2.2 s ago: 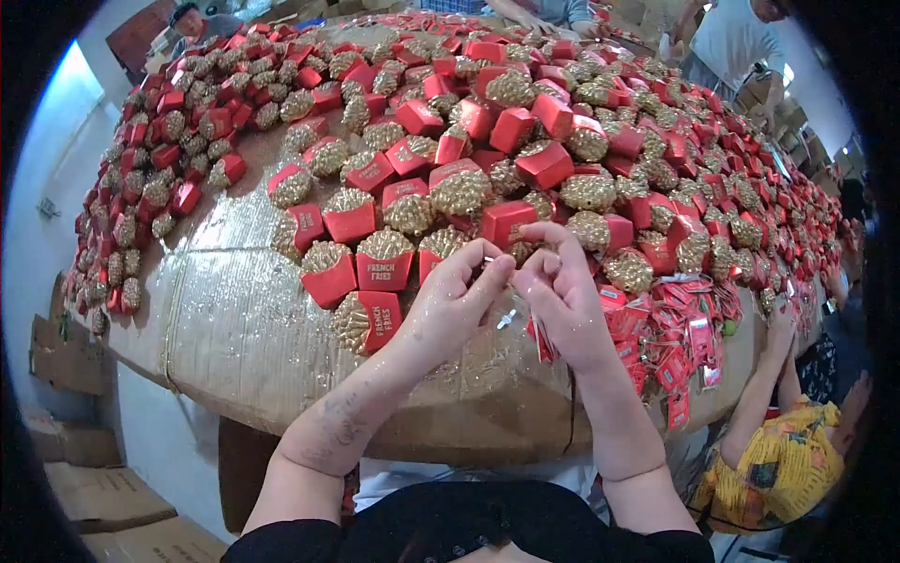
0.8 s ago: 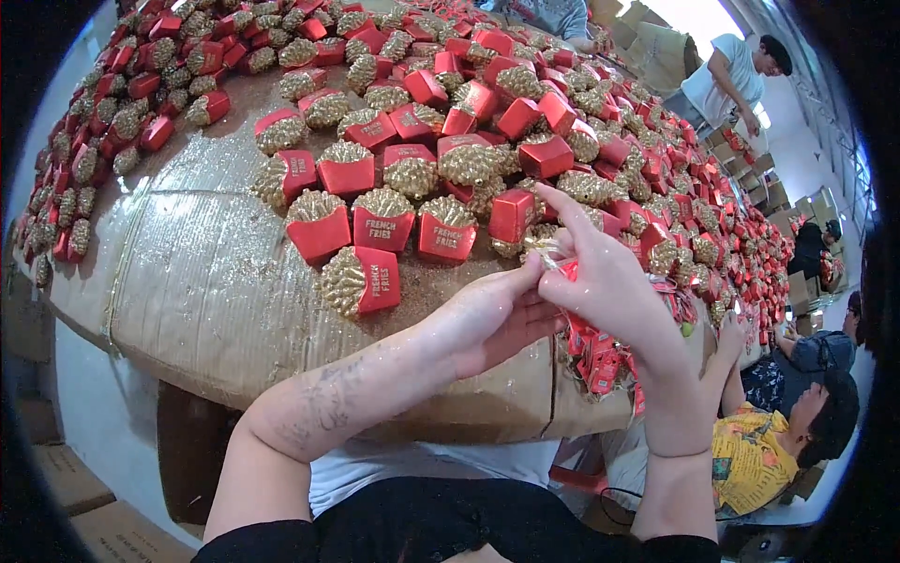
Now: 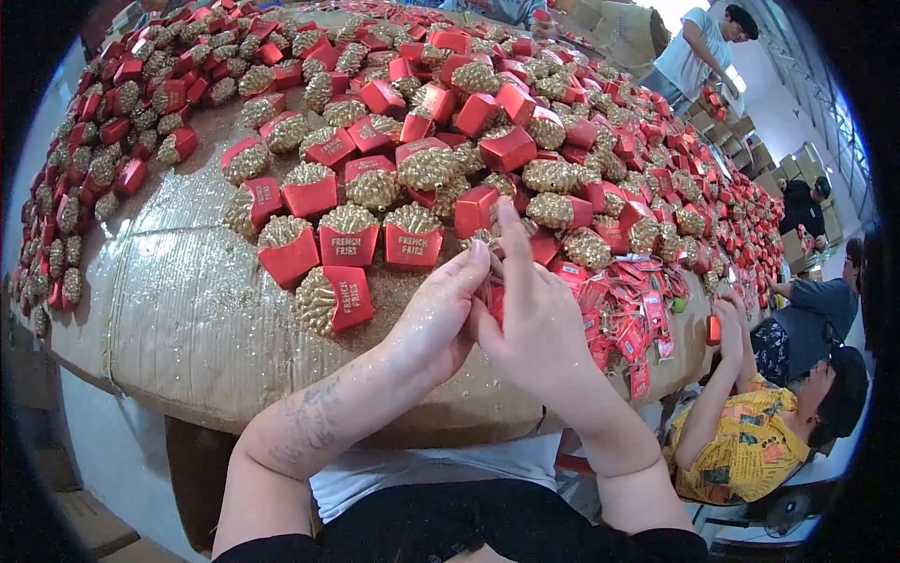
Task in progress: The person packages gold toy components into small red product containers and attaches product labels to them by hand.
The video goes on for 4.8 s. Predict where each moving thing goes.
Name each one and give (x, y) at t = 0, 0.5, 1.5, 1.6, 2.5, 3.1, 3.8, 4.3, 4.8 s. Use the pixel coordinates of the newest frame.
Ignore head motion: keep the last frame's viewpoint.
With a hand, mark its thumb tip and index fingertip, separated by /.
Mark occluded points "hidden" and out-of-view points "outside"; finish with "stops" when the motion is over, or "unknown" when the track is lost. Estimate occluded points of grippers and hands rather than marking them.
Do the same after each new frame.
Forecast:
bunch of red tags with gold caps: (492, 281) (503, 314) (544, 301) (580, 286) (574, 285) (568, 293) (543, 313) (544, 318) (529, 327)
left hand: (480, 245)/(514, 244) (483, 244)/(522, 241) (461, 253)/(482, 249) (485, 252)/(515, 258) (561, 319)/(585, 354) (550, 299)/(582, 327) (495, 264)/(546, 278) (516, 272)/(549, 281) (517, 274)/(554, 286)
right hand: (489, 292)/(515, 200) (517, 274)/(529, 248) (549, 300)/(554, 259) (593, 275)/(587, 233) (583, 267)/(566, 252) (583, 279)/(569, 262) (556, 294)/(560, 280) (554, 306)/(560, 291) (543, 326)/(548, 308)

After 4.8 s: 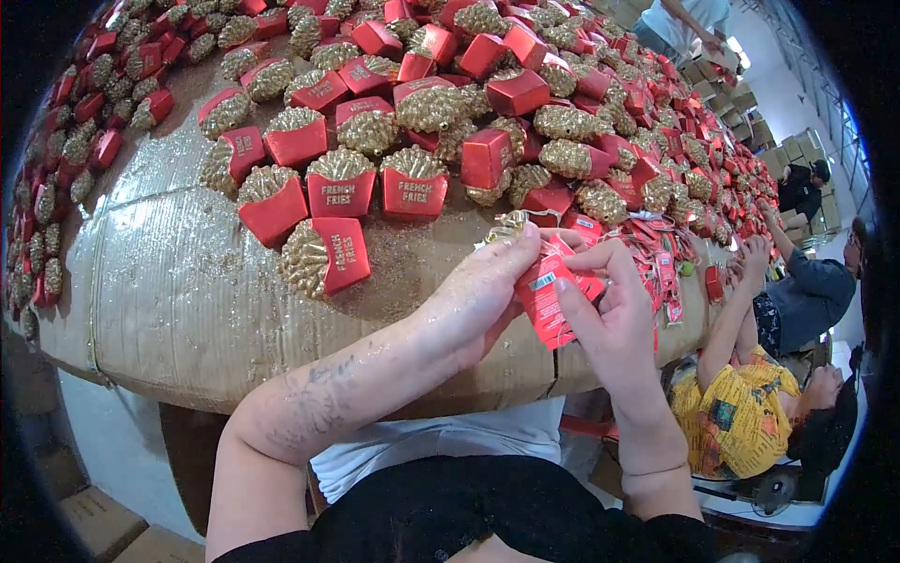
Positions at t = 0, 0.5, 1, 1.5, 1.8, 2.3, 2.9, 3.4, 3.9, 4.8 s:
bunch of red tags with gold caps: (548, 284) (532, 267) (562, 249) (522, 274) (517, 269) (520, 274) (520, 250) (519, 289) (508, 265) (495, 227)
left hand: (535, 224)/(574, 240) (511, 178)/(562, 196) (557, 255)/(562, 250) (543, 227)/(555, 255) (522, 224)/(536, 257) (529, 234)/(545, 261) (520, 280)/(522, 267) (536, 270)/(540, 268) (508, 203)/(536, 232) (497, 221)/(508, 230)
right hand: (565, 284)/(571, 264) (575, 287)/(570, 284) (583, 247)/(587, 205) (550, 201)/(542, 203) (552, 226)/(540, 211) (543, 230)/(544, 207) (525, 260)/(525, 232) (548, 255)/(542, 233) (566, 220)/(556, 213) (525, 249)/(541, 225)

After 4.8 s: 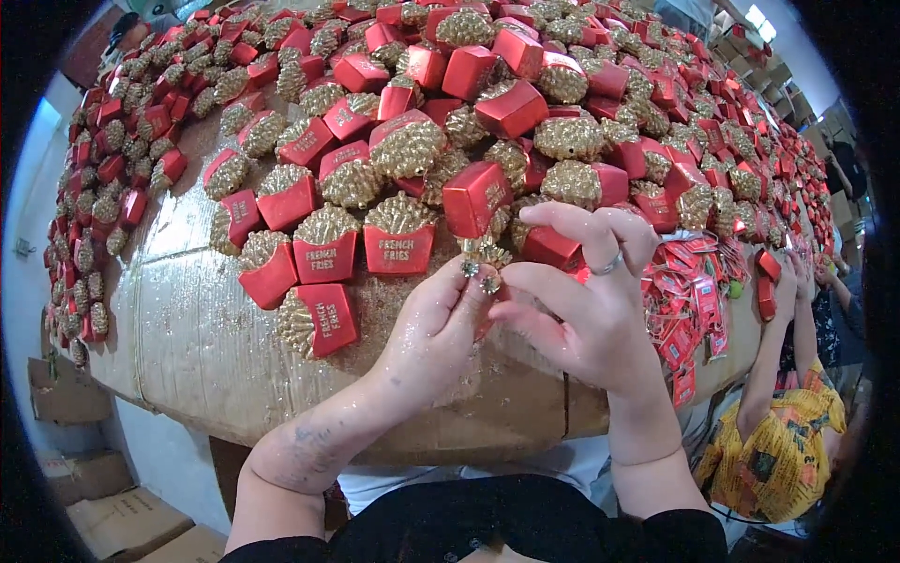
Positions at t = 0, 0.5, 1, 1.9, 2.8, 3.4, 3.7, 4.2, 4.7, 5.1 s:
bunch of red tags with gold caps: (482, 281) (498, 319) (498, 315) (504, 331) (498, 329) (413, 241) (426, 273) (397, 269) (442, 282) (475, 282)
red and gold french fries ornament: (622, 234) (622, 234) (616, 239) (592, 233) (586, 262) (537, 271) (435, 391) stops
red and gold french fries ornament: (584, 184) (584, 184) (584, 184) (584, 184) (584, 184) (612, 202) (622, 208) (624, 202) (588, 224) (584, 267)
left hand: (483, 277)/(500, 283) (501, 290)/(519, 319) (502, 280)/(526, 306) (504, 293)/(528, 317) (505, 289)/(519, 329) (414, 210)/(453, 242) (405, 208)/(448, 239) (335, 206)/(401, 217) (472, 264)/(473, 261) (471, 298)/(492, 254)
right hand: (507, 313)/(527, 284) (576, 247)/(591, 218) (604, 236)/(642, 186) (562, 288)/(613, 165) (518, 321)/(644, 221) (513, 332)/(561, 209) (584, 217)/(616, 176) (624, 215)/(650, 170) (603, 248)/(615, 159) (590, 309)/(572, 204)

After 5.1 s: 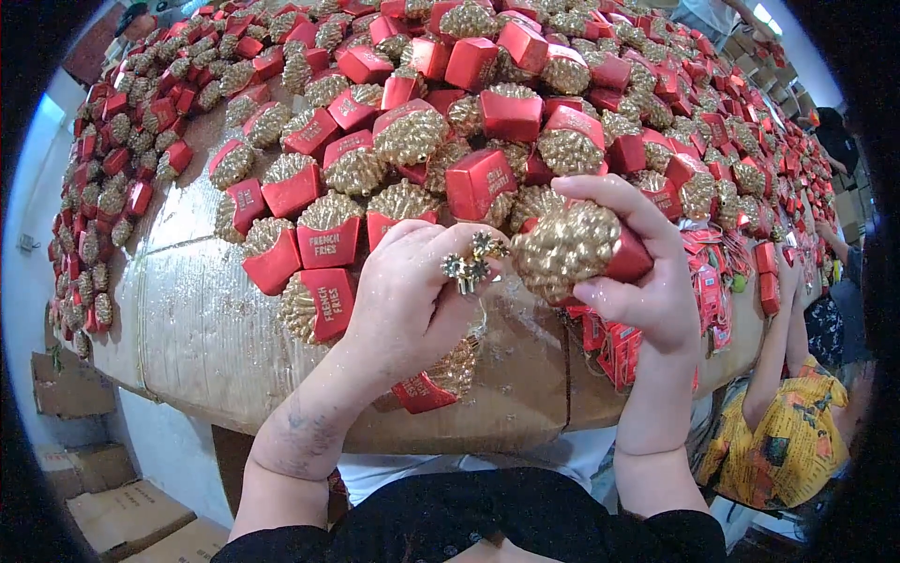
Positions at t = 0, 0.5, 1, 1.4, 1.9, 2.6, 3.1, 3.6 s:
bunch of red tags with gold caps: (471, 267) (479, 290) (476, 286) (438, 245) (416, 251) (462, 297) (460, 291) (468, 282)
red and gold french fries ornament: (578, 251) (578, 277) (555, 289) (552, 267) (535, 298) stops
red and gold french fries ornament: (536, 208) (536, 208) (536, 208) (535, 214) (535, 218) (578, 238) stops
left hand: (467, 283)/(487, 239) (459, 300)/(488, 264) (454, 304)/(483, 278) (456, 227)/(467, 243) (434, 214)/(458, 242) (471, 304)/(485, 277) (466, 297)/(476, 271) (478, 288)/(485, 254)
right hand: (584, 293)/(564, 189) (583, 317)/(546, 216) (561, 316)/(520, 246) (555, 302)/(537, 212) (531, 251)/(568, 192) (628, 215)/(583, 184) (642, 228)/(588, 188) (642, 227)/(589, 186)

